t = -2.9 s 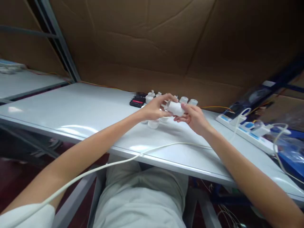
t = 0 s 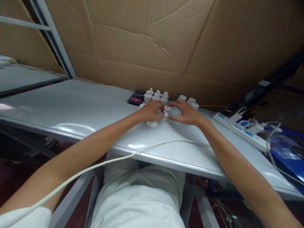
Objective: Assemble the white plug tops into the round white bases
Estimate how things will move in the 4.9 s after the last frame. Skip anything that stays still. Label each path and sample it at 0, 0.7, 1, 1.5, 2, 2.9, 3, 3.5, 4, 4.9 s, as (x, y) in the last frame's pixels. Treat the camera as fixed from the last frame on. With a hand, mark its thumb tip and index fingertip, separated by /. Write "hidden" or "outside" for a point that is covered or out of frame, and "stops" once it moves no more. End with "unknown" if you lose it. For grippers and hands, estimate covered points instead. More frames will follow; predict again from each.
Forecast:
white plug top: (174, 111) (179, 119) (175, 121) (170, 106) (170, 104) (168, 103) (168, 105) (169, 102) (170, 106) (184, 110)
round white base: (165, 116) (181, 110) (180, 114) (178, 105) (178, 103) (177, 104) (175, 107) (176, 106) (177, 108) (187, 105)
left hand: (163, 114)/(163, 113) (158, 110)/(161, 109) (162, 114)/(164, 111) (175, 105)/(171, 107) (173, 101)/(169, 107) (175, 106)/(171, 101) (175, 110)/(171, 102) (175, 109)/(172, 96) (172, 113)/(173, 105) (168, 115)/(166, 114)
right hand: (169, 116)/(167, 108) (178, 114)/(177, 108) (172, 121)/(172, 114) (177, 100)/(174, 101) (174, 108)/(177, 100) (170, 106)/(174, 103) (173, 102)/(174, 105) (178, 97)/(173, 104) (180, 97)/(174, 109) (184, 106)/(185, 104)

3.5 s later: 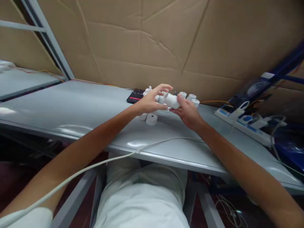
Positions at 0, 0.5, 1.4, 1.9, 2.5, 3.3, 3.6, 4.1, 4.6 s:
white plug top: (167, 99) (168, 104) (183, 107) hidden hidden hidden hidden hidden hidden
round white base: (175, 103) (176, 105) (187, 102) (186, 100) hidden hidden hidden hidden hidden
white plug top: (164, 93) (164, 93) (164, 93) (164, 93) (172, 104) (172, 96) (169, 97) (172, 95) (169, 99)
round white base: (167, 107) (167, 107) (167, 107) (167, 107) (181, 104) (183, 94) (179, 97) (179, 97) (177, 99)
left hand: (174, 106)/(171, 93) (171, 110)/(172, 102) (167, 112)/(165, 111) (162, 108)/(162, 107) (167, 107)/(172, 101) (180, 93)/(172, 94) (177, 88)/(172, 96) (176, 89)/(172, 91) (175, 95)/(170, 96)
right hand: (177, 93)/(172, 101) (179, 94)/(174, 106) (184, 103)/(185, 101) (168, 111)/(165, 103) (177, 107)/(177, 103) (179, 98)/(180, 90) (173, 105)/(177, 93) (180, 92)/(178, 97) (176, 95)/(176, 98)

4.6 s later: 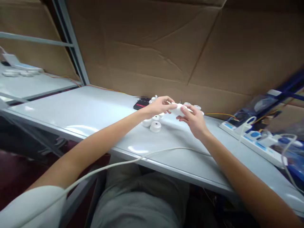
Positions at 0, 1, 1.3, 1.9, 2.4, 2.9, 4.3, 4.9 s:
round white base: (181, 110) (179, 104) stops
white plug top: hidden (165, 103) (171, 109) (167, 121) (167, 119) (170, 109) (172, 108) (172, 108)
round white base: hidden (159, 113) (159, 113) (162, 112) (171, 115) (179, 110) stops
left hand: (179, 105)/(175, 106) (161, 104)/(162, 102) (160, 106)/(162, 104) (163, 113)/(163, 108) (169, 125)/(171, 112) (175, 115)/(174, 107) (177, 112)/(176, 106) (176, 113)/(175, 107)

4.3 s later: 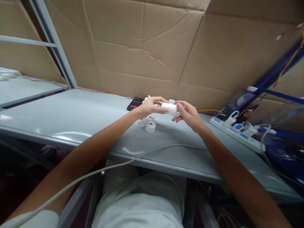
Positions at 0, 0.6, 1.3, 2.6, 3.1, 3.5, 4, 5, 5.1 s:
white plug top: (165, 108) (165, 107) (163, 114) (169, 112) stops
round white base: (173, 110) (174, 109) (169, 115) (171, 108) stops
white plug top: hidden hidden hidden (155, 103) (157, 105) (160, 104) stops
round white base: (150, 118) (150, 118) hidden (156, 119) (169, 108) stops
left hand: (170, 111)/(169, 106) (169, 112)/(168, 107) (170, 113)/(162, 112) (155, 109)/(155, 103) (155, 113)/(161, 104) (164, 107)/(162, 104) (168, 102)/(163, 107) (162, 111)/(164, 102) (164, 106)/(162, 103)
right hand: (174, 106)/(173, 102) (170, 111)/(171, 107) (165, 117)/(165, 116) (154, 126)/(151, 119) (168, 113)/(168, 106) (168, 114)/(171, 105) (168, 113)/(173, 103) (168, 106)/(169, 103) (166, 108)/(170, 102)

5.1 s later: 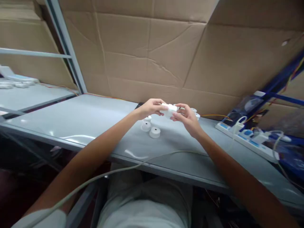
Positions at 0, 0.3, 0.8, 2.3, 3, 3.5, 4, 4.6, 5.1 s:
round white base: (173, 111) (174, 113) (168, 104) stops
white plug top: hidden hidden (158, 105) (157, 120) (160, 118) (162, 113) (163, 112) (167, 113) (166, 113)
round white base: (155, 132) (155, 132) (155, 132) (155, 133) (166, 118) (169, 114) (171, 113) (173, 115) (171, 116)
left hand: (169, 111)/(167, 108) (171, 114)/(168, 111) (157, 108)/(156, 105) (155, 126)/(158, 121) (157, 124)/(161, 119) (165, 112)/(164, 113) (168, 109)/(165, 111) (168, 118)/(169, 109) (171, 114)/(169, 113)
right hand: (171, 113)/(175, 107) (171, 113)/(172, 111) (169, 106)/(168, 103) (154, 138)/(152, 134) (163, 123)/(163, 115) (166, 121)/(171, 111) (166, 121)/(171, 110) (173, 108)/(172, 115) (170, 112)/(170, 117)

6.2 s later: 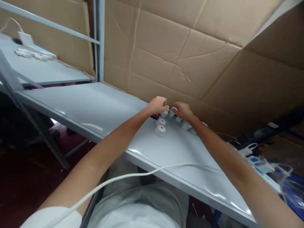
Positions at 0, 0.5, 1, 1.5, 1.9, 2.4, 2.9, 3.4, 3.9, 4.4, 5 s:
white plug top: (165, 111) (166, 115) (174, 126) (181, 118) (182, 117) (182, 117) (180, 117) (181, 117) (183, 119) (176, 128) (181, 122)
round white base: (161, 130) (170, 134) (181, 125) (188, 121) (189, 121) (188, 120) (188, 121) (189, 120) (189, 121) (179, 123) (183, 118)
left hand: (165, 107)/(164, 107) (166, 120)/(169, 112) (177, 134)/(182, 125) (190, 122)/(185, 118) (191, 120)/(185, 118) (194, 113)/(183, 117) (192, 111)/(179, 119) (192, 115)/(183, 116) (194, 120)/(184, 117) (179, 128)/(181, 123) (177, 123)/(180, 113)
right hand: (171, 109)/(170, 108) (168, 137)/(165, 133) (178, 129)/(178, 123) (185, 126)/(191, 118) (186, 124)/(189, 119) (192, 118)/(187, 120) (185, 126)/(188, 120) (190, 121)/(189, 118) (190, 121)/(188, 118) (184, 125)/(185, 125) (199, 131)/(197, 132)

